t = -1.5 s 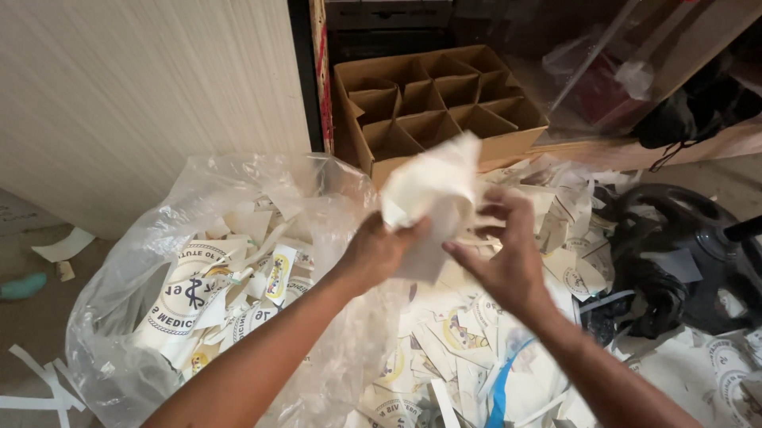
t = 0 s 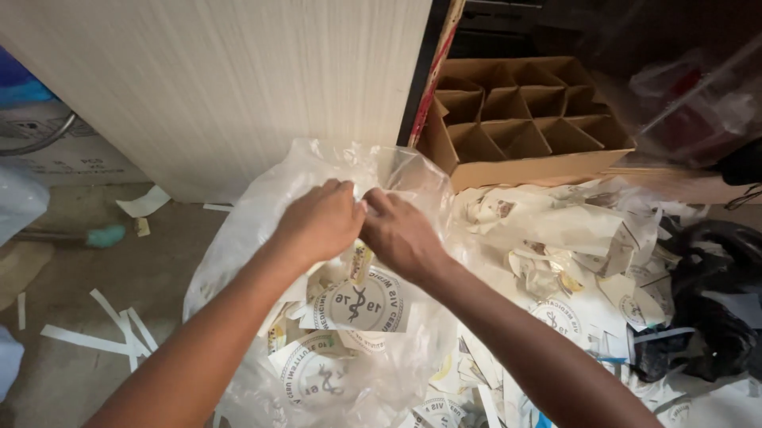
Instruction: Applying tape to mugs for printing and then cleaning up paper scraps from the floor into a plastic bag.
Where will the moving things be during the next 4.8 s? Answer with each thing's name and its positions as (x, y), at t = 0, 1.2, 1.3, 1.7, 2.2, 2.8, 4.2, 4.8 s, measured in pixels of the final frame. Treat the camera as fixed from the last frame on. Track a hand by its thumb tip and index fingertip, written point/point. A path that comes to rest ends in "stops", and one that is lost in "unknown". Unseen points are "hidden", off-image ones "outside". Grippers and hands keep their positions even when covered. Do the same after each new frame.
clear plastic bag of scraps: (327, 297) (366, 286) (368, 282) (333, 299) (361, 302) (316, 268) (380, 263) (380, 263)
small crumpled printed paper scrap: hidden hidden hidden hidden hidden hidden (585, 256) (531, 247)
left hand: (364, 205)/(348, 196) (371, 306)/(392, 262) (368, 300)/(388, 262) (368, 300)/(374, 266) (342, 342)/(374, 292) (345, 288)/(352, 257) (596, 197)/(583, 169) (547, 247)/(527, 238)
right hand: (356, 236)/(358, 218) (568, 169)/(556, 170) (576, 146)/(572, 138) (483, 277)/(483, 204) (447, 357)/(435, 353) (438, 247)/(420, 230) (654, 153)/(595, 169) (514, 279)/(516, 260)

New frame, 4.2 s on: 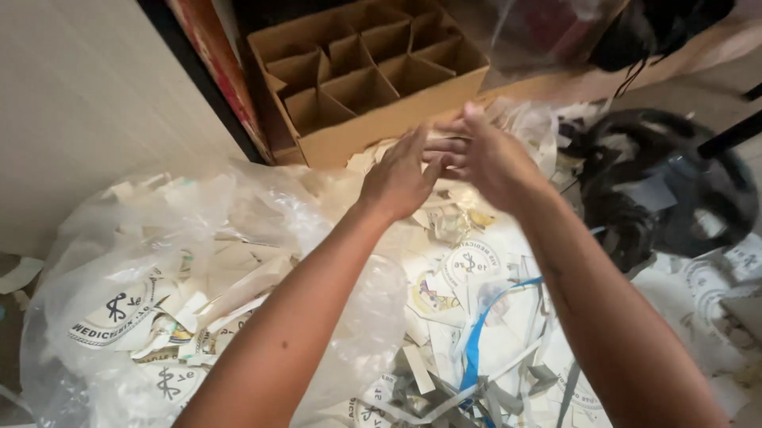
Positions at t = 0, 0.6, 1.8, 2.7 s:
small crumpled printed paper scrap: (448, 221) (429, 215) (241, 231) (289, 293)
left hand: (439, 162)/(424, 137) (423, 218)/(409, 213) (236, 169)/(262, 185) (283, 278)/(277, 280)
right hand: (470, 107)/(431, 135) (432, 248)/(431, 227) (259, 276)/(239, 209) (287, 242)/(285, 236)

